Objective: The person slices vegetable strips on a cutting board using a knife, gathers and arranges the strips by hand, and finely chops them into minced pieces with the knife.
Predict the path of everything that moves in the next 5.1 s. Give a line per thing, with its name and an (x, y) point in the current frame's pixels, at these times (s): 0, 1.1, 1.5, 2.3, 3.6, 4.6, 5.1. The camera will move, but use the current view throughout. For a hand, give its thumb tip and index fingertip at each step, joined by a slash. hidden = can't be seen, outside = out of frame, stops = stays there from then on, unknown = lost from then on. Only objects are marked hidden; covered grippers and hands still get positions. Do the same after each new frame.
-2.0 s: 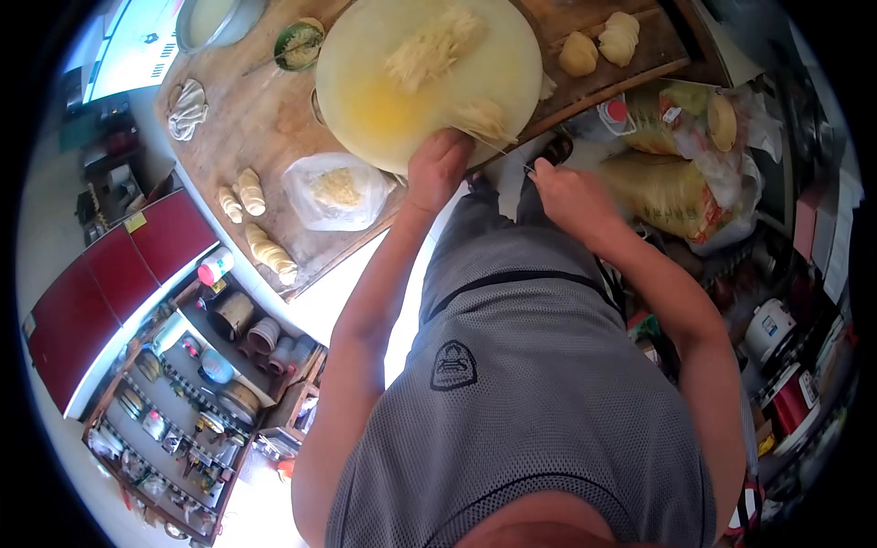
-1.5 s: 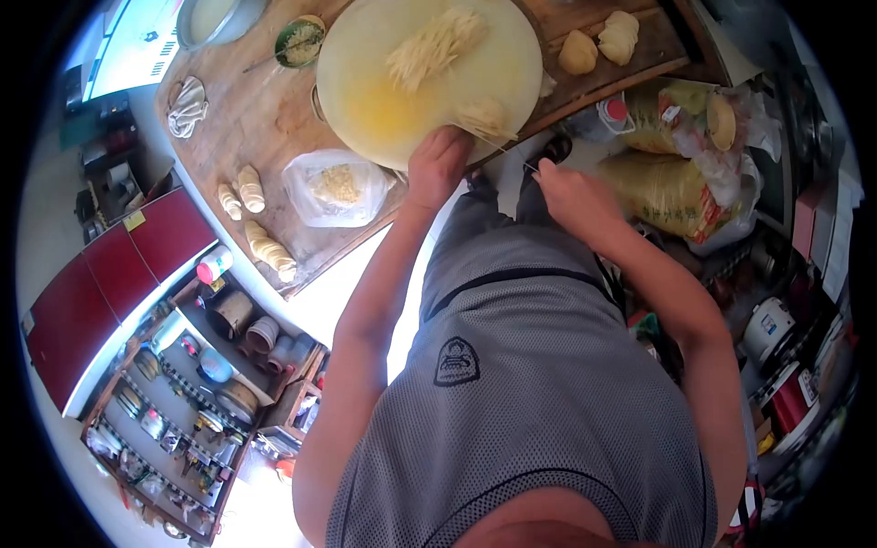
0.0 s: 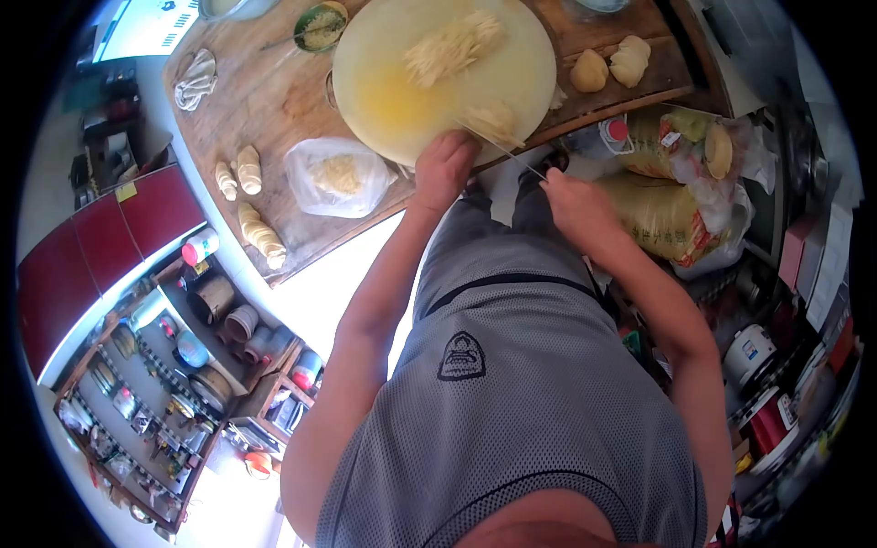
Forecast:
steel cleaver with black handle: (507, 152) (508, 155) (505, 156) (500, 159) (509, 165) (488, 156) (490, 156)

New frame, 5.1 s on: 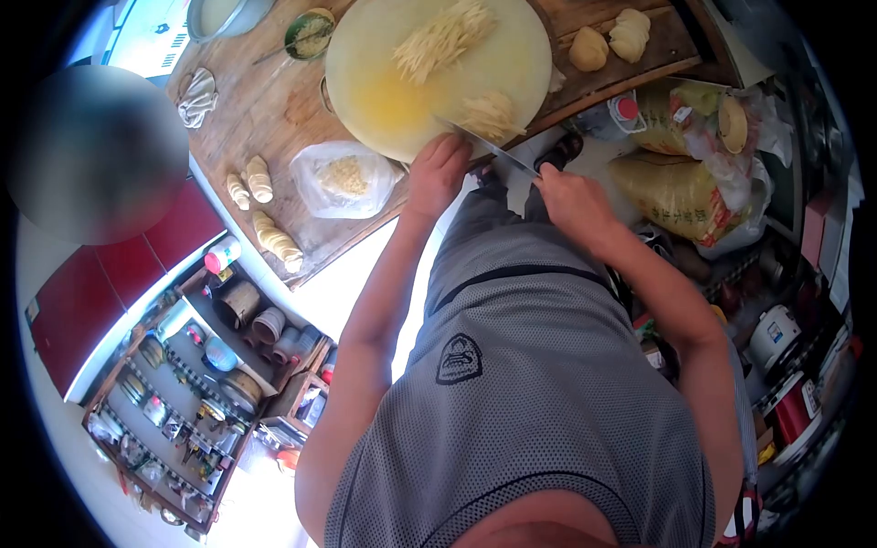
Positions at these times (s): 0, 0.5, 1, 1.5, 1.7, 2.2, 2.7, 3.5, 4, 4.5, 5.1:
steel cleaver with black handle: (489, 147) (492, 148) (500, 154) (500, 161) (493, 156) (498, 160) (495, 163) (512, 172) (566, 105) (526, 143) (445, 119)
small pile of pale yellow vegetable strips: (491, 115) (491, 115) (491, 115) (491, 115) (491, 115) (491, 115) (491, 115) (491, 115) (491, 115) (477, 124) (420, 66)
left hand: (465, 158)/(470, 147) (464, 160)/(469, 148) (463, 162)/(468, 149) (461, 161)/(466, 149) (461, 162)/(469, 152) (459, 160)/(466, 151) (457, 164)/(464, 156) (484, 137)/(485, 135) (436, 157)/(433, 150) (469, 140)/(450, 132) (436, 78)/(404, 51)
right hand: (538, 184)/(550, 184) (541, 184)/(551, 184) (544, 190)/(556, 190) (543, 193)/(554, 193) (539, 190)/(551, 190) (544, 192)/(556, 193) (542, 197)/(552, 199) (565, 202)/(572, 200) (604, 146)/(608, 156) (565, 169)/(569, 177) (444, 167)/(444, 177)

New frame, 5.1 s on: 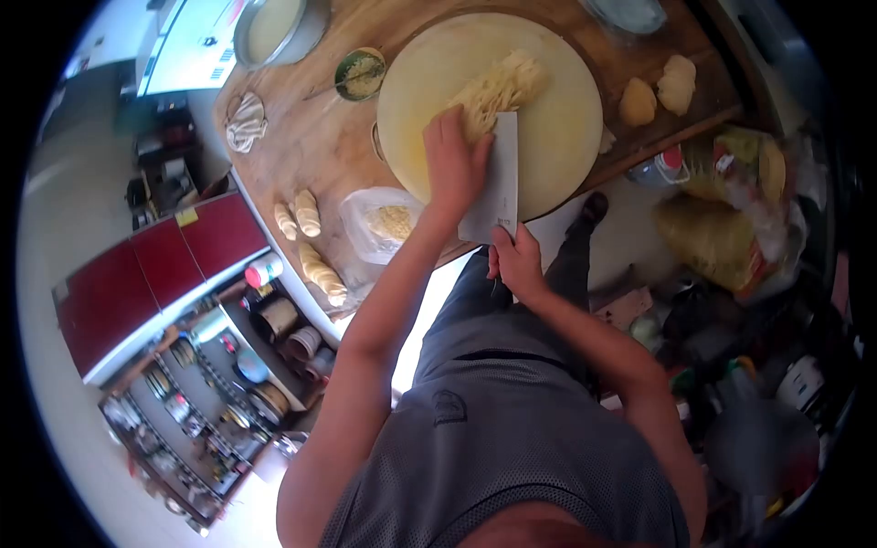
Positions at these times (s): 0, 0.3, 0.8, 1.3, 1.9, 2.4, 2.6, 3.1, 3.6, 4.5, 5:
steel cleaver with black handle: (496, 178) (494, 188) (523, 198) (507, 178) (502, 181) (537, 204) stops
left hand: (489, 137)/(457, 106) (468, 134)/(460, 103) (477, 115)/(462, 80) (485, 127)/(465, 101) (474, 107)/(472, 100) (484, 136)/(459, 89) (479, 133)/(459, 88) (452, 155)/(439, 150) (427, 167)/(421, 164) (469, 133)/(458, 133) (460, 127)/(445, 125)
right hand: (494, 228)/(492, 237) (492, 239)/(488, 248) (514, 248)/(508, 257) (489, 229)/(482, 234) (491, 235)/(485, 240) (525, 252)/(516, 257) (522, 253)/(514, 257) (533, 259)/(527, 267) (532, 258)/(526, 266) unknown

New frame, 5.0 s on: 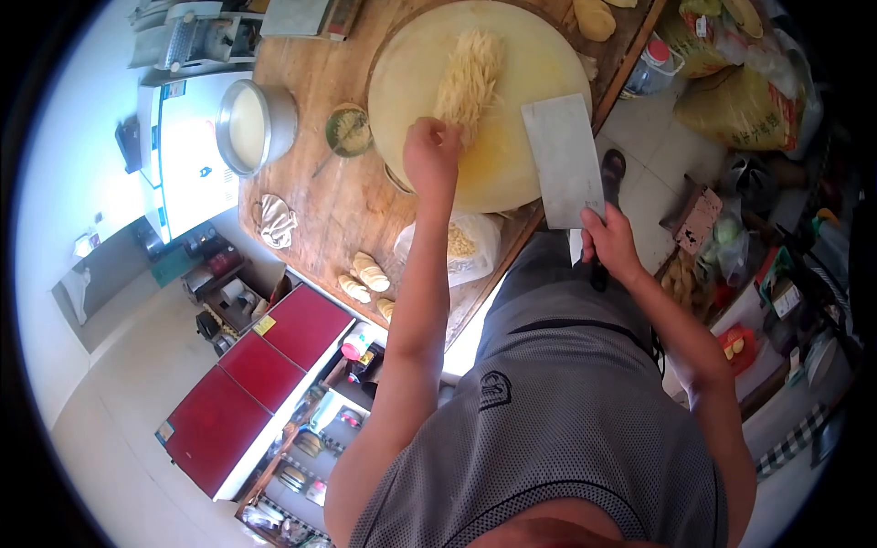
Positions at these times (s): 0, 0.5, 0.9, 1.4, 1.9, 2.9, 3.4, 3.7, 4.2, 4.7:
steel cleaver with black handle: (563, 160) (539, 176) (530, 153) (555, 132) (520, 108) (535, 112) (553, 117) (590, 117) (621, 108) (637, 101)
large pile of pale yellow vegetable strips: (469, 84) (469, 84) (469, 84) (469, 84) (475, 73) (503, 76) (498, 75) (497, 76) (499, 91) (501, 103)
left hand: (456, 128)/(443, 133) (499, 168)/(494, 157) (512, 154)/(500, 116) (477, 104)/(460, 59) (494, 90)/(485, 46) (534, 107)/(524, 67) (519, 95)/(516, 65) (521, 96)/(514, 65) (509, 48)/(456, 36) (459, 52)/(444, 47)
right hand: (584, 211)/(582, 220) (566, 223)/(566, 233) (548, 206)/(544, 215) (563, 185)/(558, 192) (512, 157)/(512, 168) (516, 169)/(523, 183) (576, 163)/(576, 174) (623, 160)/(623, 169) (652, 152)/(653, 163) (669, 149)/(669, 159)

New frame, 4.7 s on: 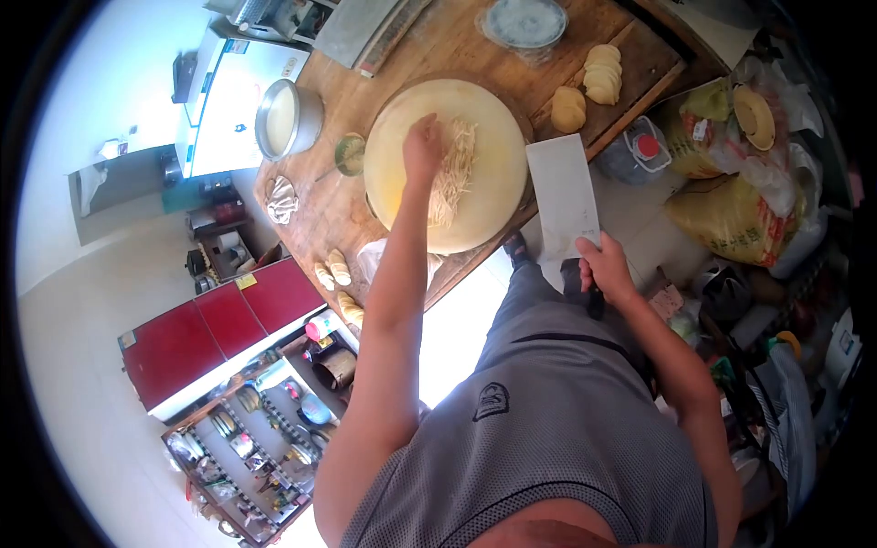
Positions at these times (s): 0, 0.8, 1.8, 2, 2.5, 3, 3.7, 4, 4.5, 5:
steel cleaver with black handle: (563, 195) (559, 206) (567, 207) (568, 206) (561, 208) (556, 208) (498, 141) (478, 140) (493, 141) (512, 154)
left hand: (436, 124)/(431, 115) (438, 132)/(433, 139) (456, 125)/(459, 115) (443, 137)/(447, 128) (452, 157)/(448, 143) (477, 139)/(444, 119) (484, 174)/(433, 144) (468, 166)/(419, 143) (453, 171)/(420, 151) (420, 176)/(407, 157)
right hand: (578, 240)/(579, 249) (574, 252)/(572, 259) (578, 254)/(577, 260) (578, 253)/(578, 259) (572, 254)/(572, 261) (568, 254)/(568, 262) (495, 197)/(492, 193) (479, 193)/(480, 192) (487, 194)/(488, 193) (515, 214)/(512, 207)

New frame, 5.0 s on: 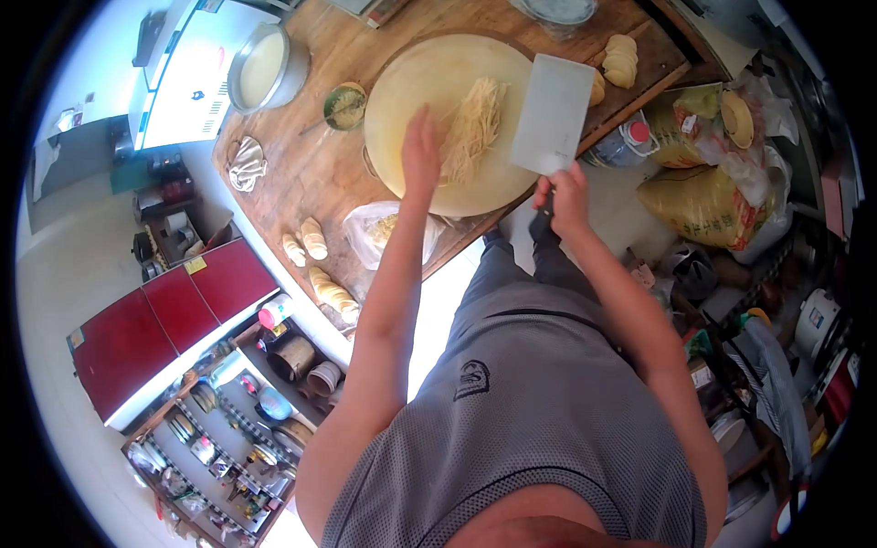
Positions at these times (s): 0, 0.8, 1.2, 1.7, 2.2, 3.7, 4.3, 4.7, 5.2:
steel cleaver with black handle: (552, 115) (577, 178) (580, 183) (586, 190) (589, 193) (573, 124) (564, 122) (565, 122) (571, 116)
left hand: (444, 127)/(427, 107) (438, 194)/(434, 184) (431, 201)/(426, 201) (455, 142)/(452, 141) (488, 151)/(493, 145) (507, 102)/(491, 71) (483, 152)/(446, 119) (486, 150)/(459, 119) (491, 102)/(472, 73)
right hand: (551, 175)/(546, 167) (596, 233)/(586, 227) (600, 239)/(591, 234) (608, 244)/(600, 241) (610, 249)/(602, 244) (594, 174)/(597, 182) (585, 174)/(595, 177) (593, 167)/(603, 169) (604, 154)/(615, 162)

